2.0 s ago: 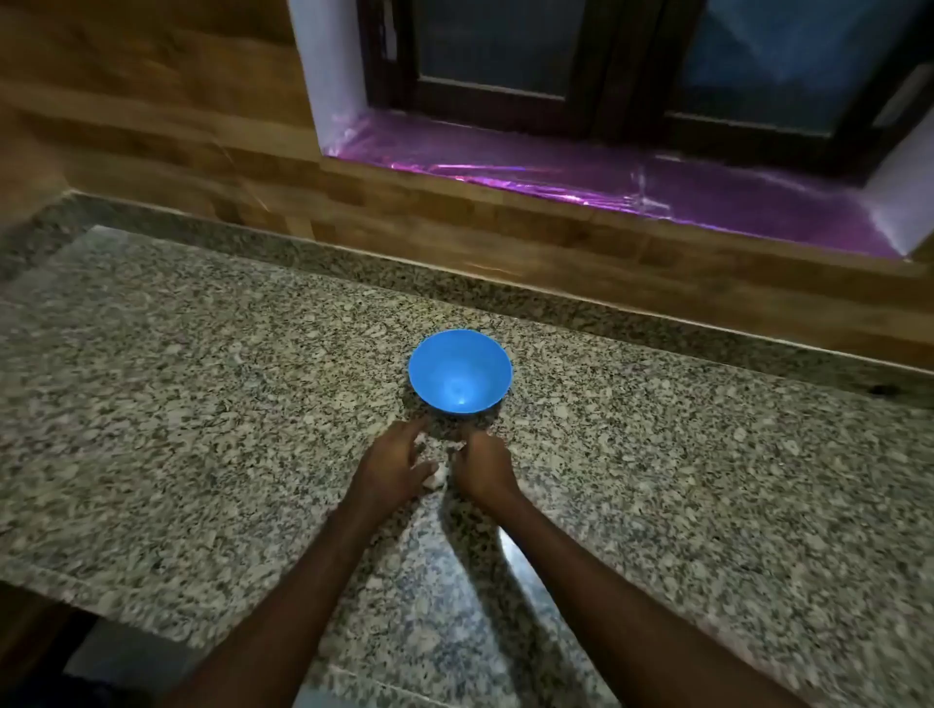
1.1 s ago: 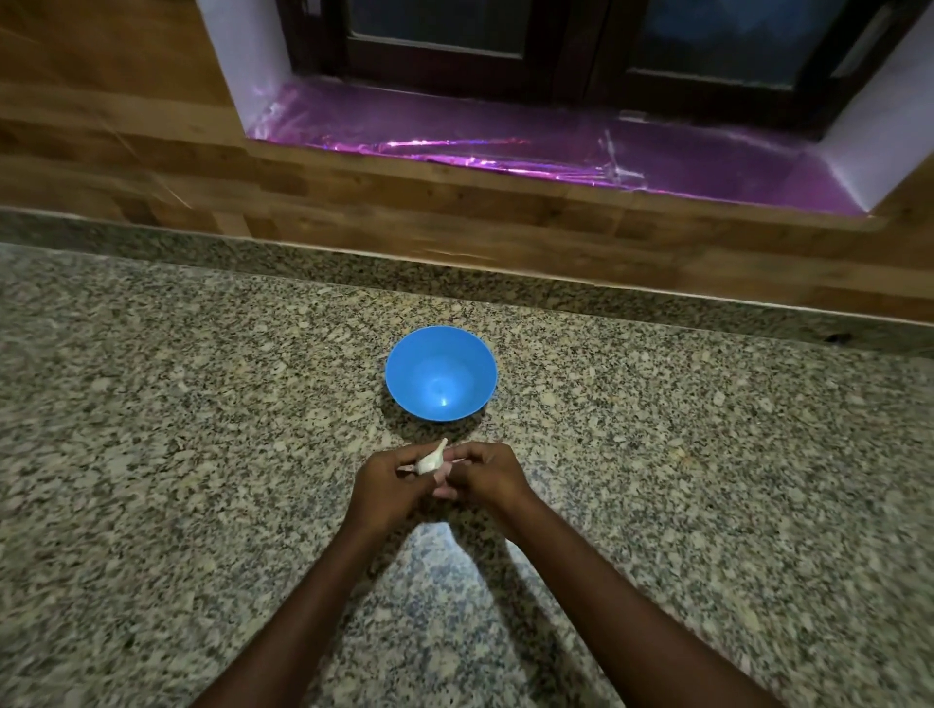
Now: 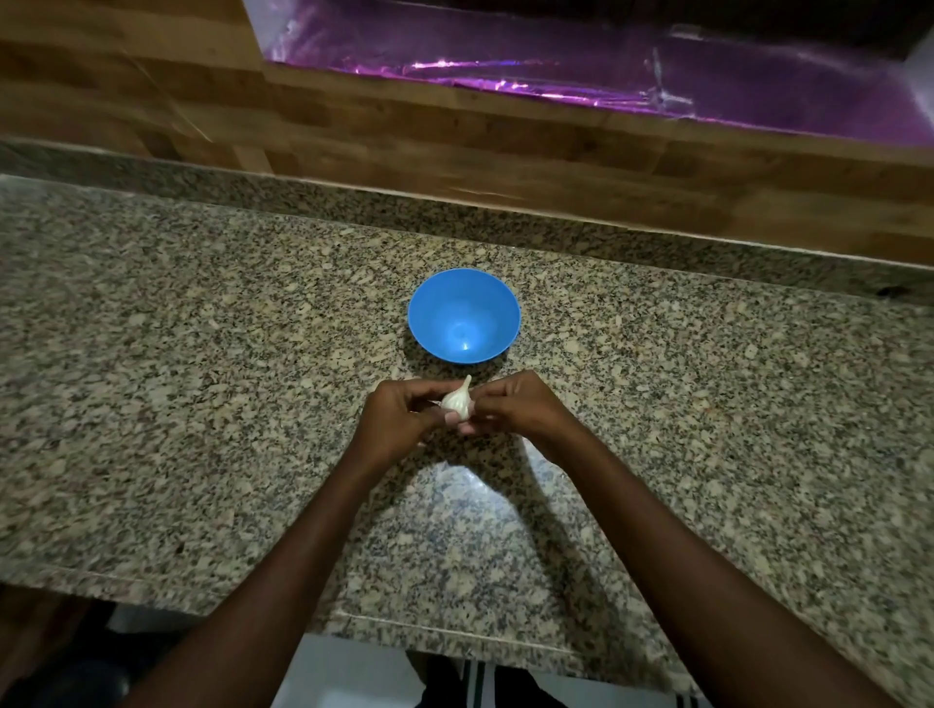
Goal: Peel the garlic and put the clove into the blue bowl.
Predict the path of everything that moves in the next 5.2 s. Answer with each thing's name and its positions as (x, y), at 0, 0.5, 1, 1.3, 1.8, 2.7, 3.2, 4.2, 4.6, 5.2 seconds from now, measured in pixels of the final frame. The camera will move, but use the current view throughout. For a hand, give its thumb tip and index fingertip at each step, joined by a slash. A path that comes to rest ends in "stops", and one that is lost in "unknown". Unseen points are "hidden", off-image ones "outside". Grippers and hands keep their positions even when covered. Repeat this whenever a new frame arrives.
white garlic bulb: (458, 401) (450, 395) (424, 402) stops
garlic clove: hidden (474, 404) (497, 427) hidden hidden hidden hidden hidden hidden (536, 446)
left hand: (453, 418)/(458, 381) (453, 410)/(443, 383) (422, 411)/(417, 383) (470, 444)/(479, 438) (488, 466)/(482, 422) (482, 462)/(473, 409) (481, 462)/(473, 410) (473, 464)/(471, 419) (478, 456)/(477, 428) (531, 448)/(528, 444)
right hand: (465, 414)/(462, 410) (474, 418)/(469, 410) (498, 435)/(500, 433) (517, 444)/(522, 443) (506, 438)/(530, 436) (520, 442)/(526, 440) (518, 425)/(525, 427) (526, 436)/(524, 441) (516, 429)/(523, 437) (539, 444)/(543, 454)

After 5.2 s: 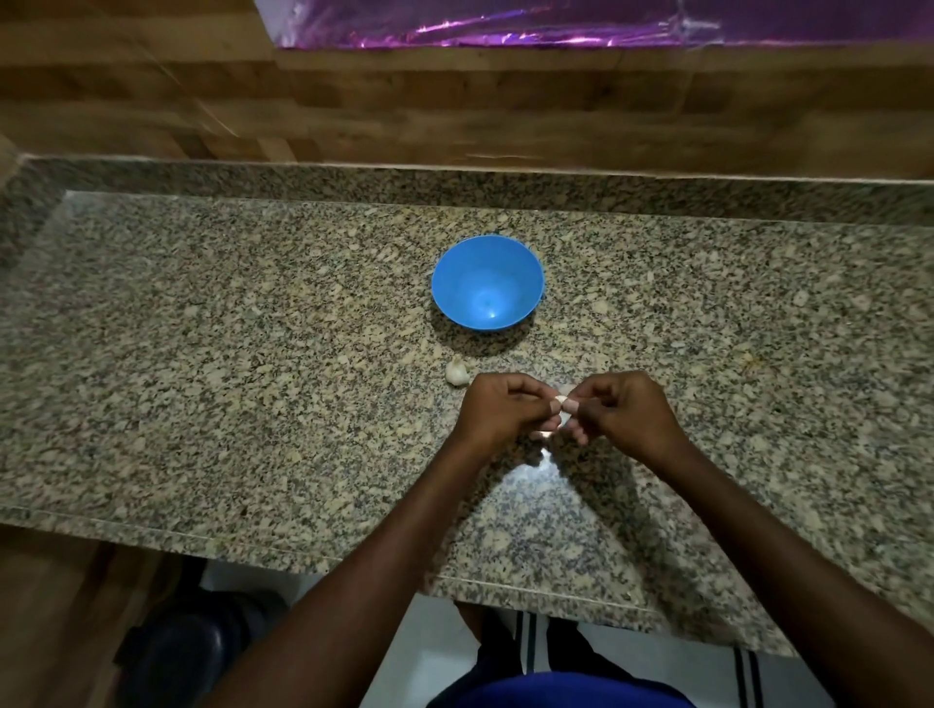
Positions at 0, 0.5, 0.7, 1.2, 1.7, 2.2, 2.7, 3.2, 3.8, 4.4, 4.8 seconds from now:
garlic clove: (562, 404) (572, 400) (564, 398) (565, 391) (560, 388) (562, 392) (567, 392) (558, 382) (562, 389) stops
left hand: (557, 407)/(554, 404) (560, 404)/(557, 401) (553, 405)/(552, 400) (553, 397)/(553, 393) (548, 388)/(542, 397) (556, 391)/(554, 382) (562, 393)/(557, 389) (549, 382)/(557, 375) (553, 389)/(550, 386) (552, 382)/(564, 380) (545, 382)/(555, 382)
right hand: (565, 402)/(569, 413) (577, 400)/(595, 413) (569, 395)/(584, 423) (572, 392)/(582, 410) (569, 382)/(566, 416) (568, 387)/(560, 414) (566, 394)/(578, 394) (581, 396)/(579, 408) (564, 386)/(567, 415) (573, 386)/(575, 418) (577, 389)/(573, 416)

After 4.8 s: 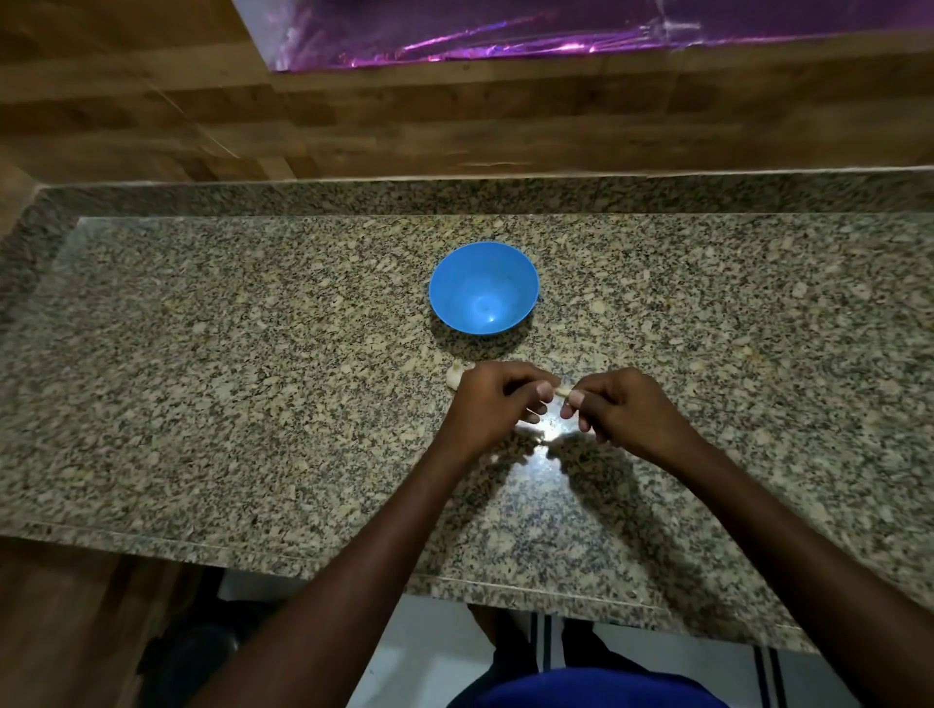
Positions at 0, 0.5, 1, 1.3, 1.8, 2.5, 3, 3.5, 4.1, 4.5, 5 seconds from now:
garlic clove: (562, 391) (569, 397) (569, 388) (569, 388) (572, 389) (570, 399) (572, 407) (584, 411) (574, 410) (580, 419) (594, 414)
left hand: (541, 383)/(551, 383) (559, 396)/(558, 396) (556, 389)/(553, 398) (545, 403)/(550, 390) (561, 392)/(563, 388) (558, 407)/(560, 409) (562, 414)/(563, 415) (576, 412)/(574, 406) (564, 412)/(567, 417) (573, 414)/(580, 440) (584, 412)/(584, 438)
right hand: (573, 389)/(569, 417) (578, 393)/(575, 406) (582, 386)/(572, 404) (582, 387)/(579, 400) (576, 393)/(579, 418) (582, 412)/(597, 431) (587, 410)/(595, 439) (599, 419)/(619, 427) (589, 425)/(580, 436) (586, 419)/(596, 446) (600, 417)/(625, 436)

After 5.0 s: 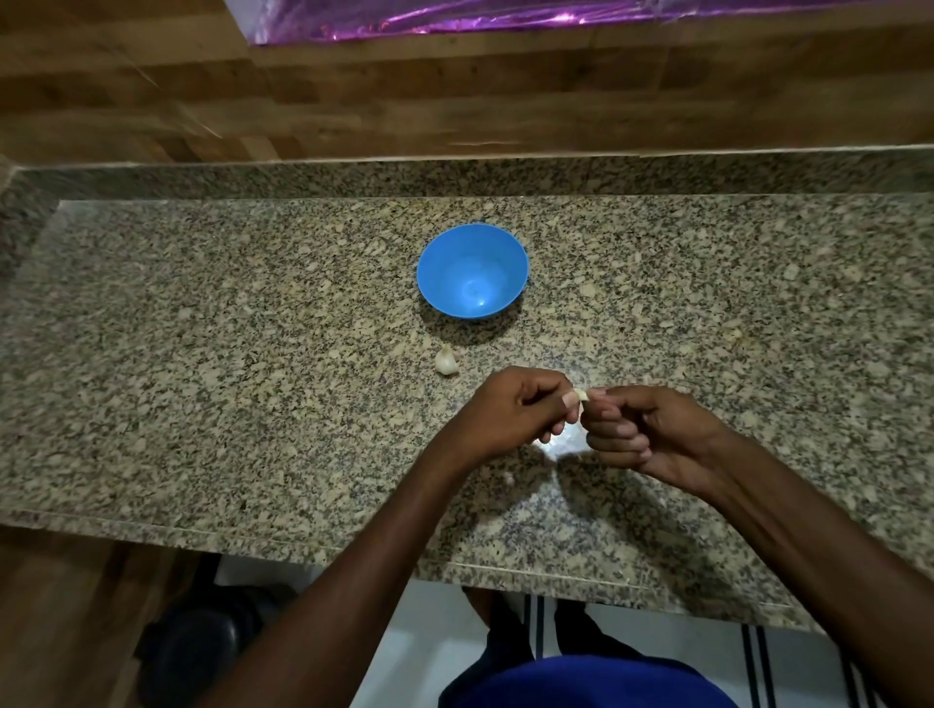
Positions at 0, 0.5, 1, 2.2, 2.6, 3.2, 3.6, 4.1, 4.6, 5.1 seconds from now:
garlic clove: (579, 396) (574, 392) (578, 389) (571, 387) (563, 391) (551, 374) stops
piece of garlic skin: hidden hidden hidden (586, 394) (588, 410) (583, 416) (587, 420) (599, 431) (601, 436) (599, 441)
left hand: (569, 394)/(569, 420) (566, 385)/(569, 383) (571, 393)/(568, 387) (566, 394)/(572, 385) (559, 397)/(562, 393) (520, 384)/(542, 366) (494, 431)/(512, 391) (534, 432)/(539, 417) (511, 461)/(522, 405) (514, 422)/(533, 408)
right hand: (585, 399)/(610, 417) (580, 395)/(587, 417) (585, 393)/(590, 394) (596, 398)/(590, 405) (599, 406)/(604, 407) (594, 422)/(586, 422) (594, 421)/(586, 419) (604, 433)/(601, 432) (606, 438)/(600, 436) (598, 433)/(598, 436)

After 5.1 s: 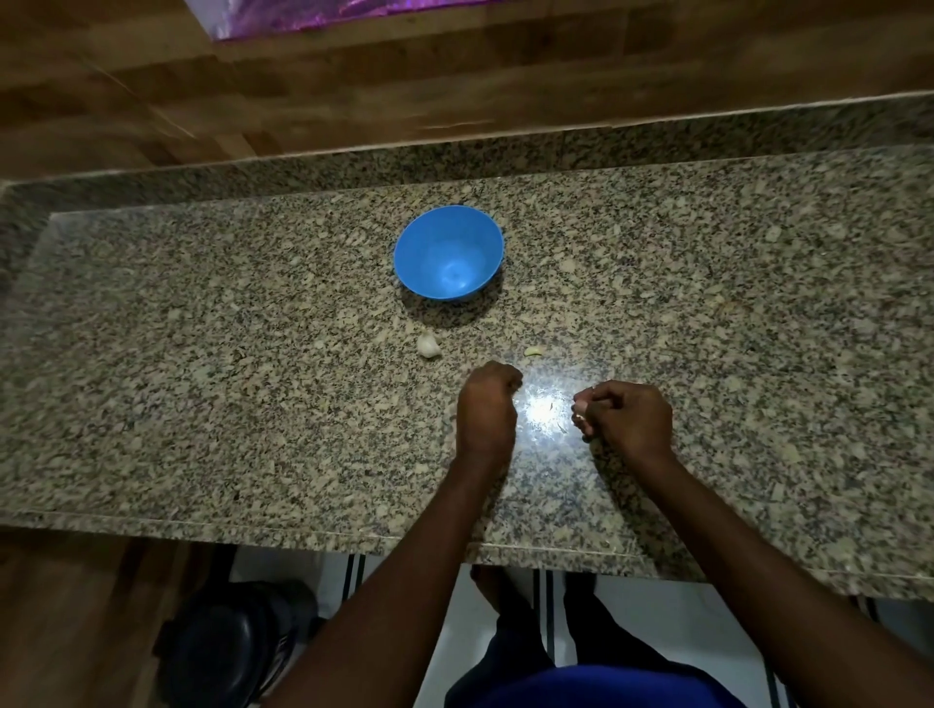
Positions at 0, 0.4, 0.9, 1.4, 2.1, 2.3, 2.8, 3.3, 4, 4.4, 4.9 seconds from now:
piece of garlic skin: (581, 413) (587, 414) (590, 418) (610, 423) (600, 429) (562, 433) (285, 534) outside (93, 703) hidden hidden
garlic skin scraps: hidden hidden hidden hidden hidden (517, 443) (220, 562) outside outside (145, 695) hidden
left hand: (496, 400)/(514, 385) (512, 438)/(530, 394) (512, 417)/(521, 374) (541, 427)/(555, 403) (508, 457)/(520, 449) (514, 442)/(521, 441) (214, 563)/(214, 556) outside outside (150, 699)/(144, 698) (144, 688)/(155, 688)
right hand: (580, 406)/(579, 408) (590, 409)/(586, 411) (594, 412)/(589, 411) (615, 418)/(609, 419) (607, 431)/(597, 430) (567, 435)/(562, 433) (289, 535)/(287, 527) outside (104, 697)/(89, 699) (176, 650)/(167, 655) (182, 653)/(193, 641)

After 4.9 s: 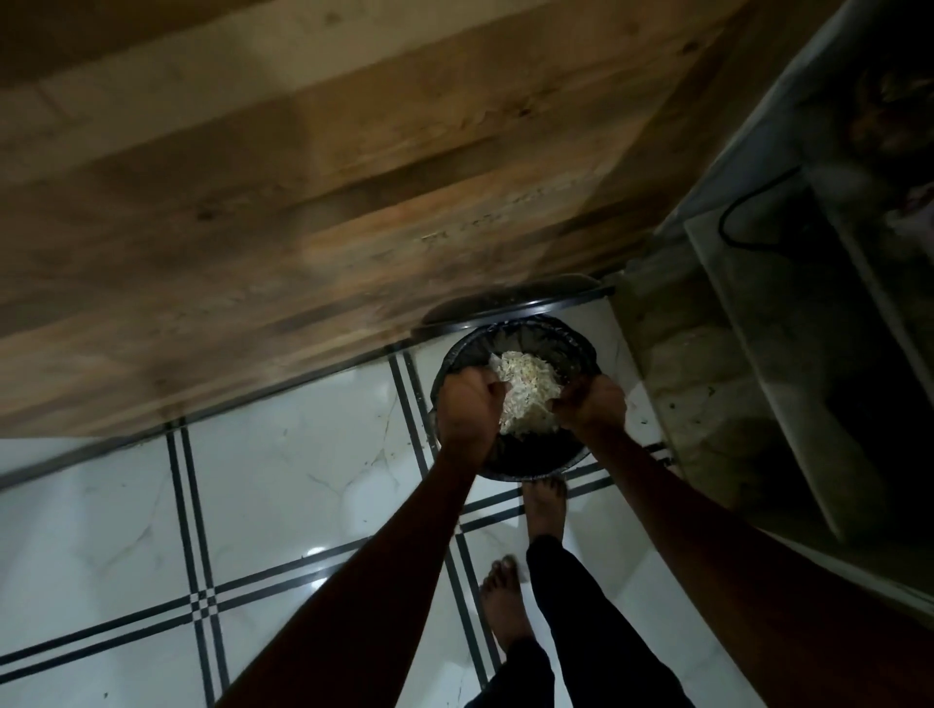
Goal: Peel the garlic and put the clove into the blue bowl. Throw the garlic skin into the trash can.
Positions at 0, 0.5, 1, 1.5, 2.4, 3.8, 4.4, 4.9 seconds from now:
left hand: (499, 379)/(498, 389) (799, 486)/(855, 488) unknown
right hand: (548, 398)/(561, 399) outside unknown

